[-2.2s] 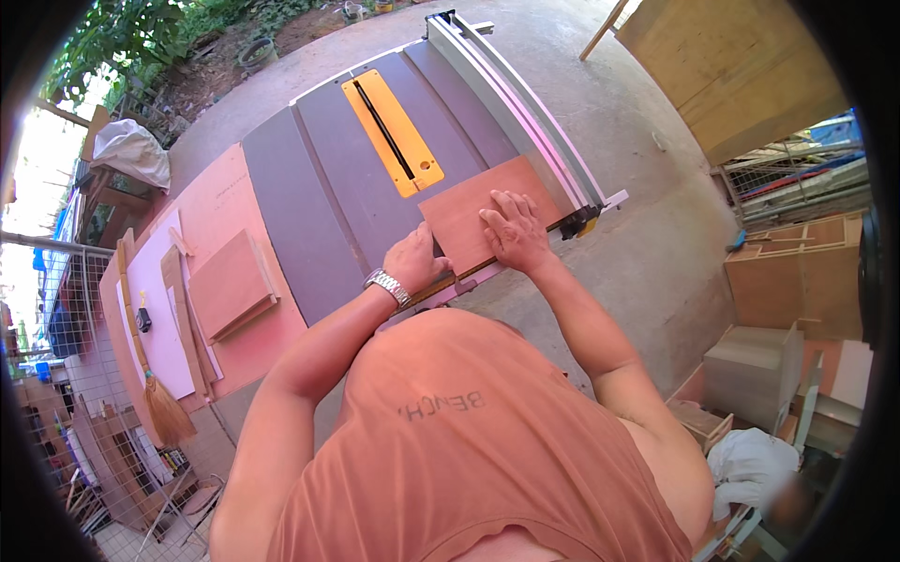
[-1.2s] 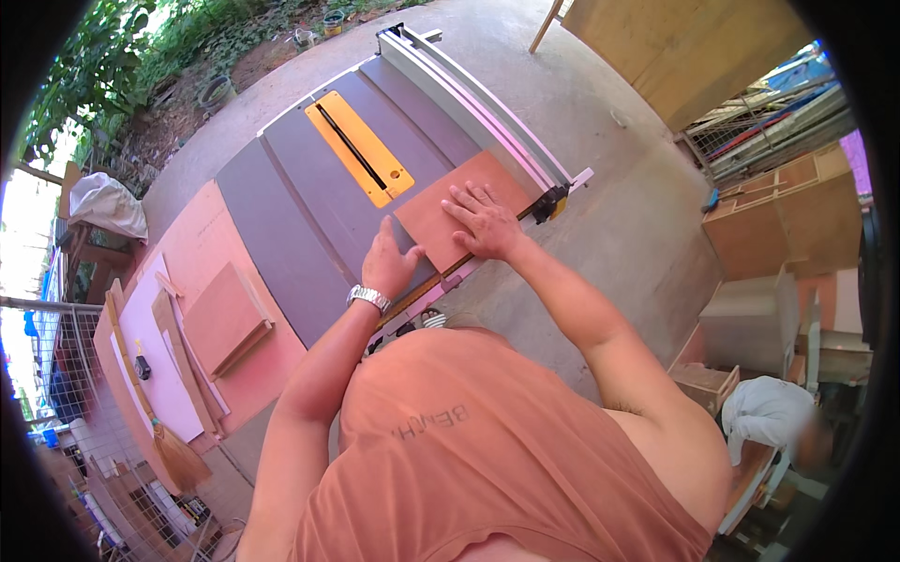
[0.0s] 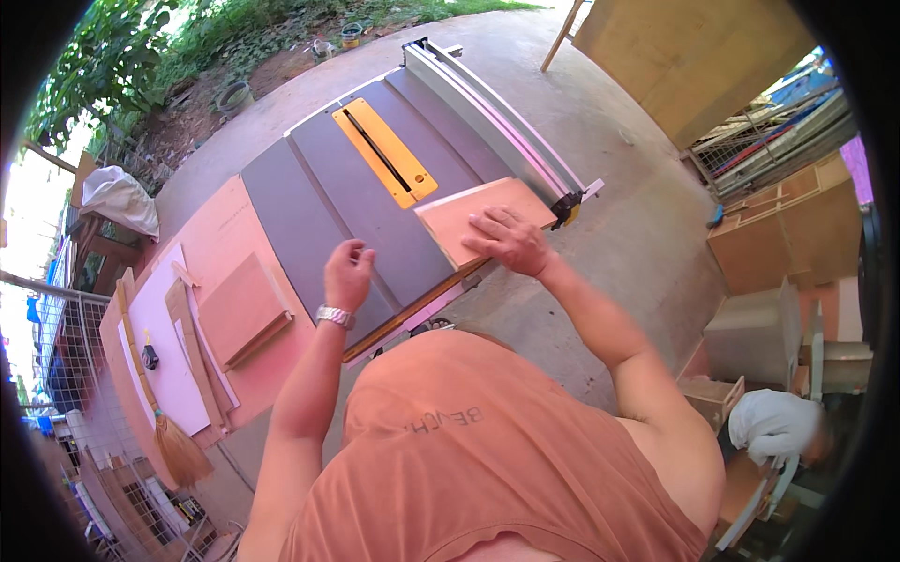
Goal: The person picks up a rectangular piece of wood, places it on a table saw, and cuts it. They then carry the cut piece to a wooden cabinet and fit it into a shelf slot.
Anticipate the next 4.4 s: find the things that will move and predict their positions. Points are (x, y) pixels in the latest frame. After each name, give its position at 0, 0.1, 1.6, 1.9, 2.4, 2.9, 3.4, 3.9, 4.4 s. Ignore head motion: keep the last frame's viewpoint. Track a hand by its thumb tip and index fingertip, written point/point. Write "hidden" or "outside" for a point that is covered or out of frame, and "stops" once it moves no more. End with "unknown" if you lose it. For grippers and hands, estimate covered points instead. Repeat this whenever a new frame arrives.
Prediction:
reddish rectangular plywood panel: (484, 221) (487, 220) (474, 197) (472, 194) (469, 189) (466, 185) (459, 176) stops
left hand: (384, 251)/(374, 244) (357, 256)/(347, 247) (264, 278)/(238, 270) stops
right hand: (486, 245)/(462, 235) (491, 247)/(467, 237) (472, 209)/(459, 178) (470, 206)/(456, 176) unknown

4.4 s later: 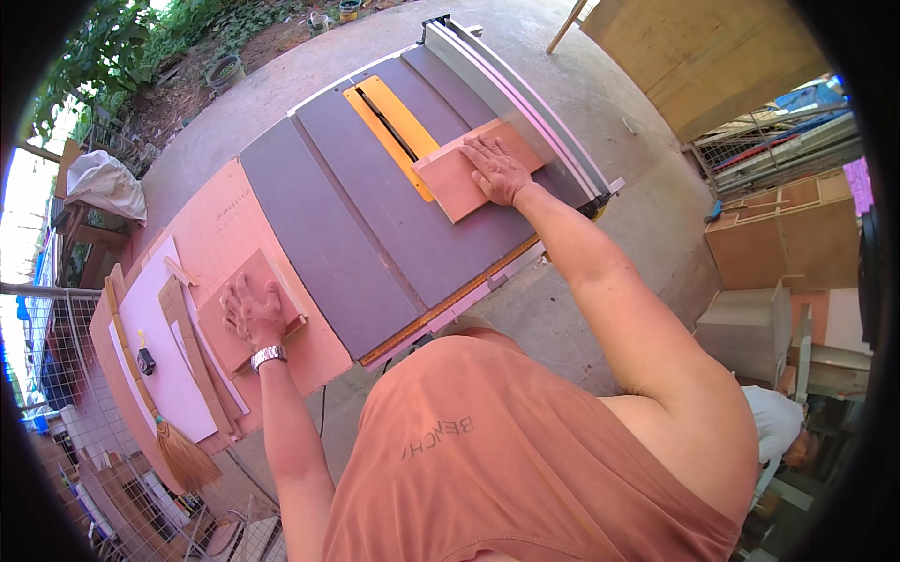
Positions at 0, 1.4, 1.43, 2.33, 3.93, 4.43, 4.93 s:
reddish rectangular plywood panel: (478, 169) (474, 168) (475, 168) hidden (462, 148) hidden hidden

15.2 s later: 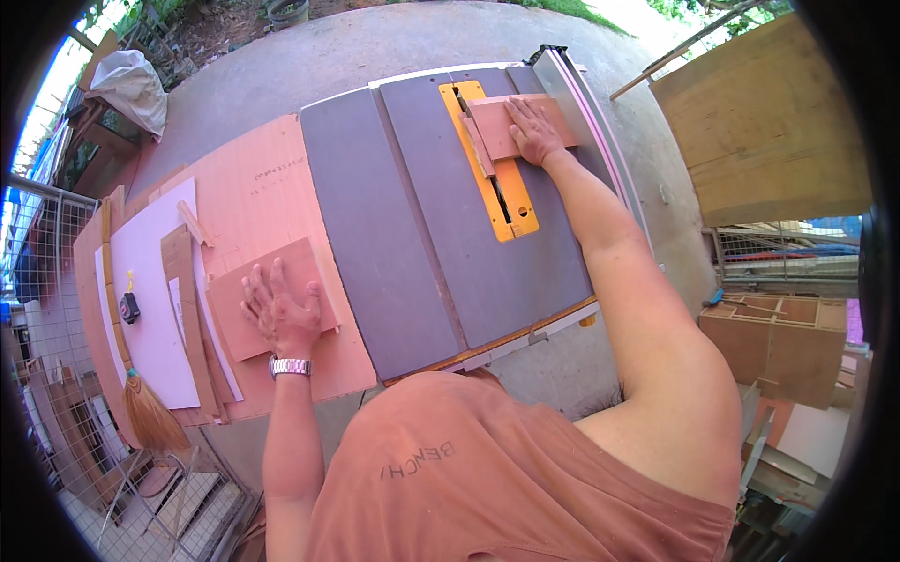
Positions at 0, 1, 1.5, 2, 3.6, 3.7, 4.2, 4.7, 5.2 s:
reddish rectangular plywood panel: hidden (508, 101) (500, 81) (533, 13) (223, 443) (235, 439) (249, 452) (307, 324) (372, 303)

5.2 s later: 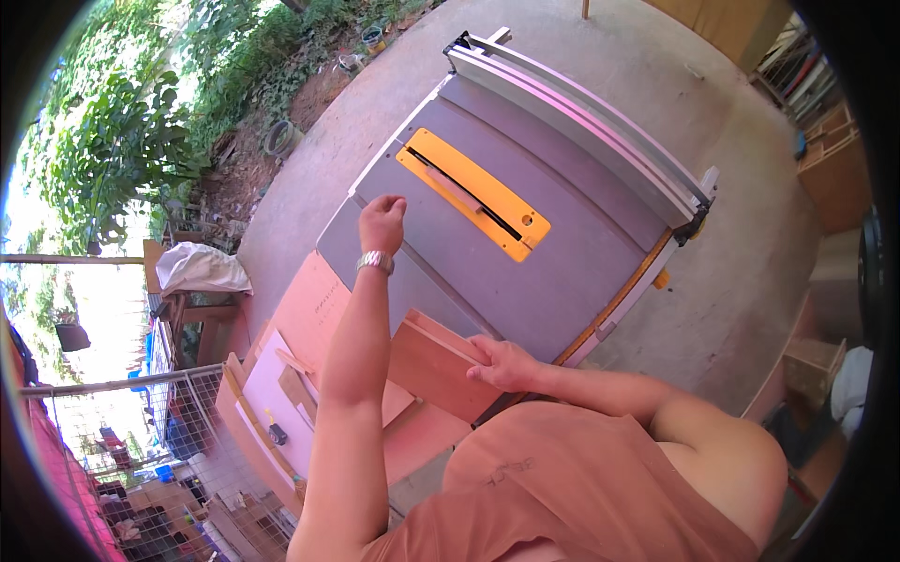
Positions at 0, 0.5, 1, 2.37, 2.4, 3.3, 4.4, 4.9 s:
reddish rectangular plywood panel: (442, 367) (451, 370) (453, 370) (452, 357) (446, 366) (328, 456) (321, 468) (321, 468)
narrow wood strip: (453, 190) (457, 197) (449, 208) (374, 466) stops
reddish rectangular plywood panel: (367, 396) (367, 396) (367, 396) (367, 396) (367, 396) (367, 396) (412, 437) (444, 420)
left hand: (400, 201)/(398, 202) (432, 171)/(425, 178) (421, 184)/(417, 186) (352, 430)/(355, 426) (355, 434)/(360, 427) (307, 455)/(304, 454) (392, 446)/(396, 431) (427, 439)/(416, 425)
right hand: (468, 372)/(466, 347) (468, 376)/(465, 350) (469, 372)/(466, 346) (484, 356)/(475, 318) (476, 365)/(466, 326) (463, 371)/(460, 351) (464, 415)/(463, 392) (511, 375)/(497, 350)

